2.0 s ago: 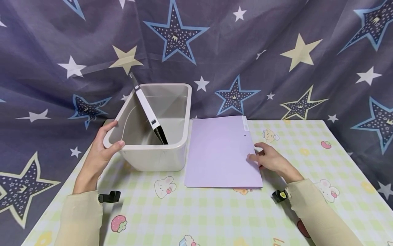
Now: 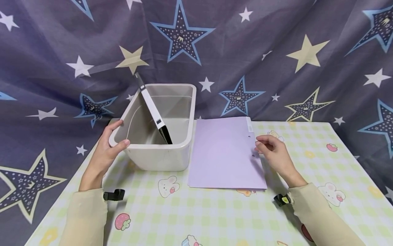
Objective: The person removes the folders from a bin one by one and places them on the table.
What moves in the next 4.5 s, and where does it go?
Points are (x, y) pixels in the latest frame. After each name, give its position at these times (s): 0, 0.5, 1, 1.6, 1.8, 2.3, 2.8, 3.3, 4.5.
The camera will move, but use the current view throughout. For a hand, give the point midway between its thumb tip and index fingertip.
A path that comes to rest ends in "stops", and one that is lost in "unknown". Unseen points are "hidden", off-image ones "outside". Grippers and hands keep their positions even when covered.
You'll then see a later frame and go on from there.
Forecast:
right hand: (250, 141) (247, 142) (243, 145) (241, 146) (240, 146) (235, 144) (227, 143) (221, 141) (199, 131)

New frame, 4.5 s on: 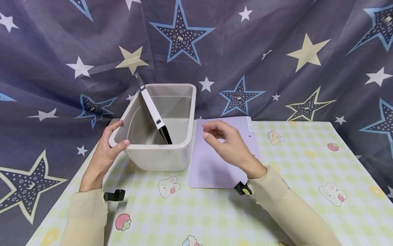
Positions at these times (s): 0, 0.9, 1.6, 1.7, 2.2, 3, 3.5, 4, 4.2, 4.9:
black folder with white spine label: (151, 116) (151, 116) (151, 116) (151, 116) (151, 116) (151, 116) (152, 116) (158, 115) (161, 115) (167, 114)
right hand: (199, 132) (177, 123) (165, 115) (164, 114) (156, 114) (146, 118) (148, 117) (156, 115) (160, 114) (170, 112)

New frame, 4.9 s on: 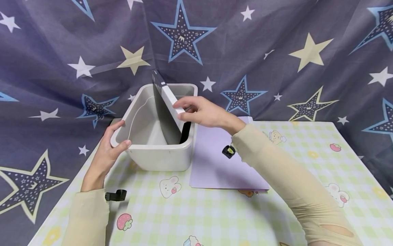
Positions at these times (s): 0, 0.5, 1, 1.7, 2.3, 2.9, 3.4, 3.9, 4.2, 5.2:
black folder with white spine label: (168, 114) (167, 115) (170, 113) (173, 112) (174, 112) (175, 111) (179, 108) (180, 108) (180, 108) (184, 106)
right hand: (172, 112) (167, 113) (170, 115) (178, 110) (177, 110) (180, 106) (190, 103) (192, 103) (190, 101) (196, 98)

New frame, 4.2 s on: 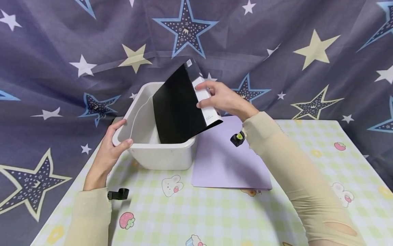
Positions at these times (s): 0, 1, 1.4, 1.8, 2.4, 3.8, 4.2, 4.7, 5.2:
black folder with white spine label: (182, 107) (186, 105) (188, 104) (191, 104) (195, 104) (203, 107) (207, 107) (211, 108) (214, 109)
right hand: (192, 99) (199, 97) (203, 98) (207, 99) (212, 100) (225, 103) (228, 104) (234, 107) (238, 107)

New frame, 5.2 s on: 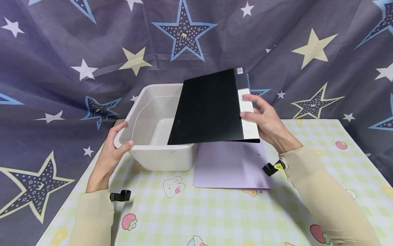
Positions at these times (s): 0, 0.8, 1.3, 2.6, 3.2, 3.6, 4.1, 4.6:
black folder with white spine label: (213, 109) (220, 110) (227, 110) (249, 116) (258, 120) (265, 123) (273, 124) (281, 128)
right hand: (237, 107) (244, 108) (252, 110) (275, 116) (283, 121) (289, 123) (298, 125) (305, 129)

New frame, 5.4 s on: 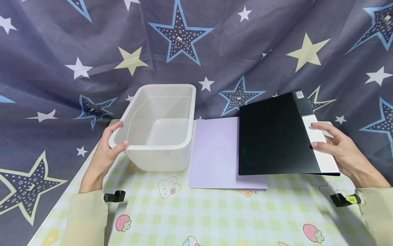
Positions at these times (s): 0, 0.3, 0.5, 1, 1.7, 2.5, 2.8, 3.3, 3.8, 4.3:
black folder with white spine label: (283, 135) (285, 137) (287, 137) (292, 139) (300, 142) (308, 144) (308, 145) stops
right hand: (304, 135) (306, 135) (307, 136) (311, 136) (321, 137) (327, 136) (326, 136) (323, 137) (321, 139) (321, 141)

